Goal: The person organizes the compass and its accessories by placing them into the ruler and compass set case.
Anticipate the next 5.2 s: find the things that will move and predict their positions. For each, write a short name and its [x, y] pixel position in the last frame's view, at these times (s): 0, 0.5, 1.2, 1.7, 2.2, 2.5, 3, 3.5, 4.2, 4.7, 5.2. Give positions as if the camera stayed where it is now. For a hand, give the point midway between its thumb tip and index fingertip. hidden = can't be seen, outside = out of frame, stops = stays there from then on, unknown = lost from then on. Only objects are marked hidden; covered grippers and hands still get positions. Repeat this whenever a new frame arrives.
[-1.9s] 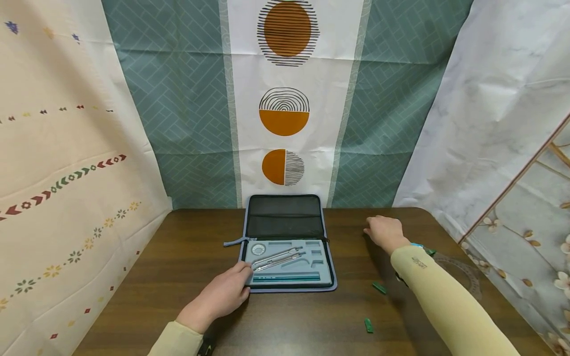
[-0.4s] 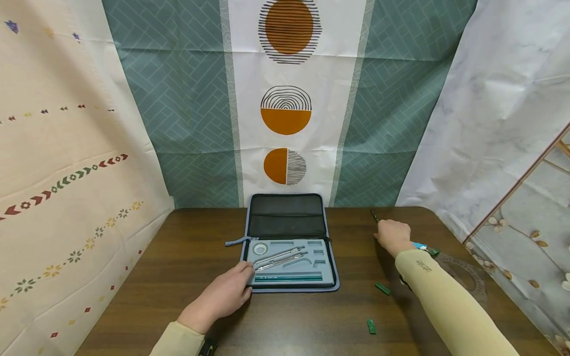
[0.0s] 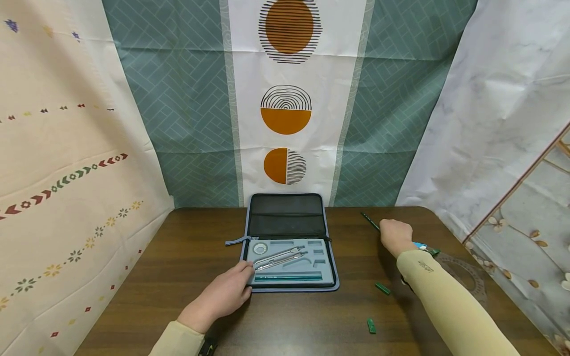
green pencil: [372, 222] [372, 227] [365, 231] [350, 234] [330, 238] [318, 246] [302, 258] [288, 268] [283, 274] stops
right hand: [386, 236] [388, 238] [381, 240] [365, 242] [345, 246] [332, 251] [318, 260] [303, 268] [296, 272] stops

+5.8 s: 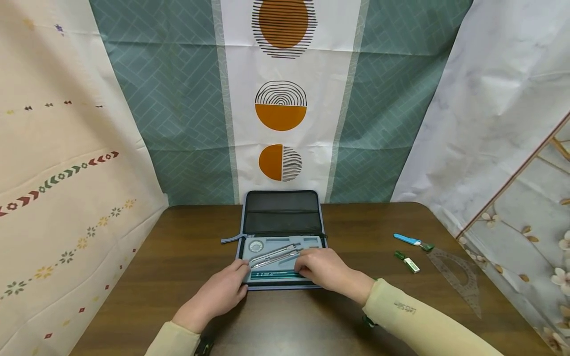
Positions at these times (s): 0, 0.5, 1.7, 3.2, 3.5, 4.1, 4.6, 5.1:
right hand: [295, 274] [302, 269] [346, 246] [391, 235] [400, 237] [411, 241] [412, 244] [412, 245]

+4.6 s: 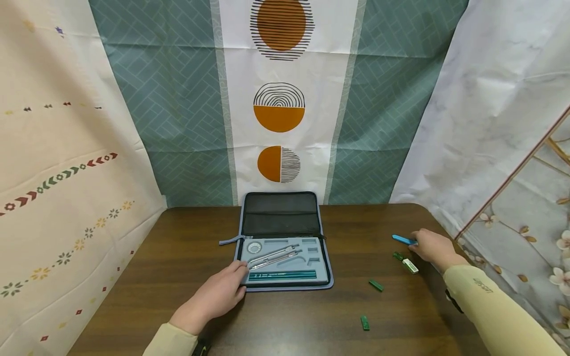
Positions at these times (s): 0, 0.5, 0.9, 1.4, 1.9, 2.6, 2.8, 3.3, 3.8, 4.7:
blue utility knife: [405, 240] [404, 239] [401, 236] [388, 231] [375, 230] [342, 236] [331, 243] [310, 249] [297, 256] [289, 262]
right hand: [410, 245] [410, 246] [407, 243] [392, 238] [378, 237] [348, 240] [336, 246] [315, 250] [300, 256] [291, 261]

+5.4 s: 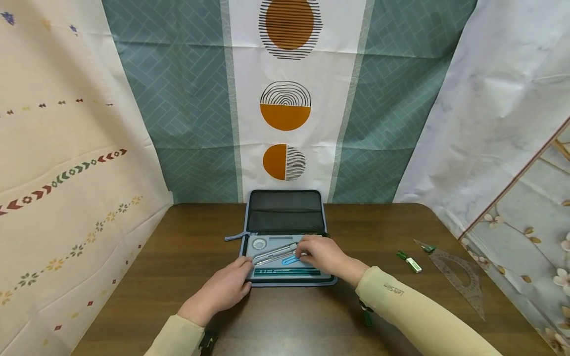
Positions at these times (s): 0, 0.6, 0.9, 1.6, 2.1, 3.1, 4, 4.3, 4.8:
small green pencil sharpener: [402, 255] [402, 255] [402, 255] [402, 255] [402, 255] [404, 251] [389, 247] [376, 243] [366, 241]
right hand: [296, 260] [296, 261] [297, 260] [307, 258] [333, 254] [397, 252] [387, 249] [375, 242] [364, 239]

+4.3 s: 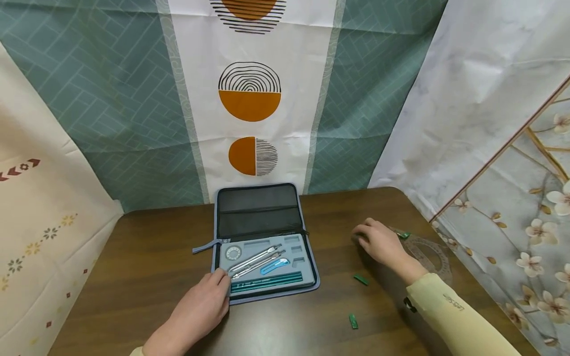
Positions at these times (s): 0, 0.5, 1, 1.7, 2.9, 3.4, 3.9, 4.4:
small green pencil sharpener: [355, 237] [345, 238] [335, 238] [316, 242] [296, 248] stops
right hand: [354, 238] [343, 236] [335, 239] [314, 244] [296, 251] stops

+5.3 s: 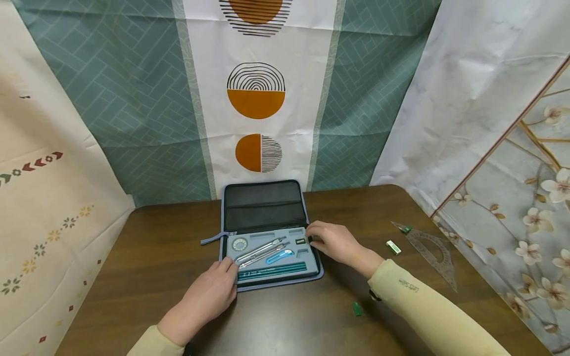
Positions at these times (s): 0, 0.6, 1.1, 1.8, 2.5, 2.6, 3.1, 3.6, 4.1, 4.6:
right hand: [306, 243] [345, 238] [376, 235] [401, 231] [402, 230] [401, 230] [404, 232] [406, 233] [405, 232] [394, 229]

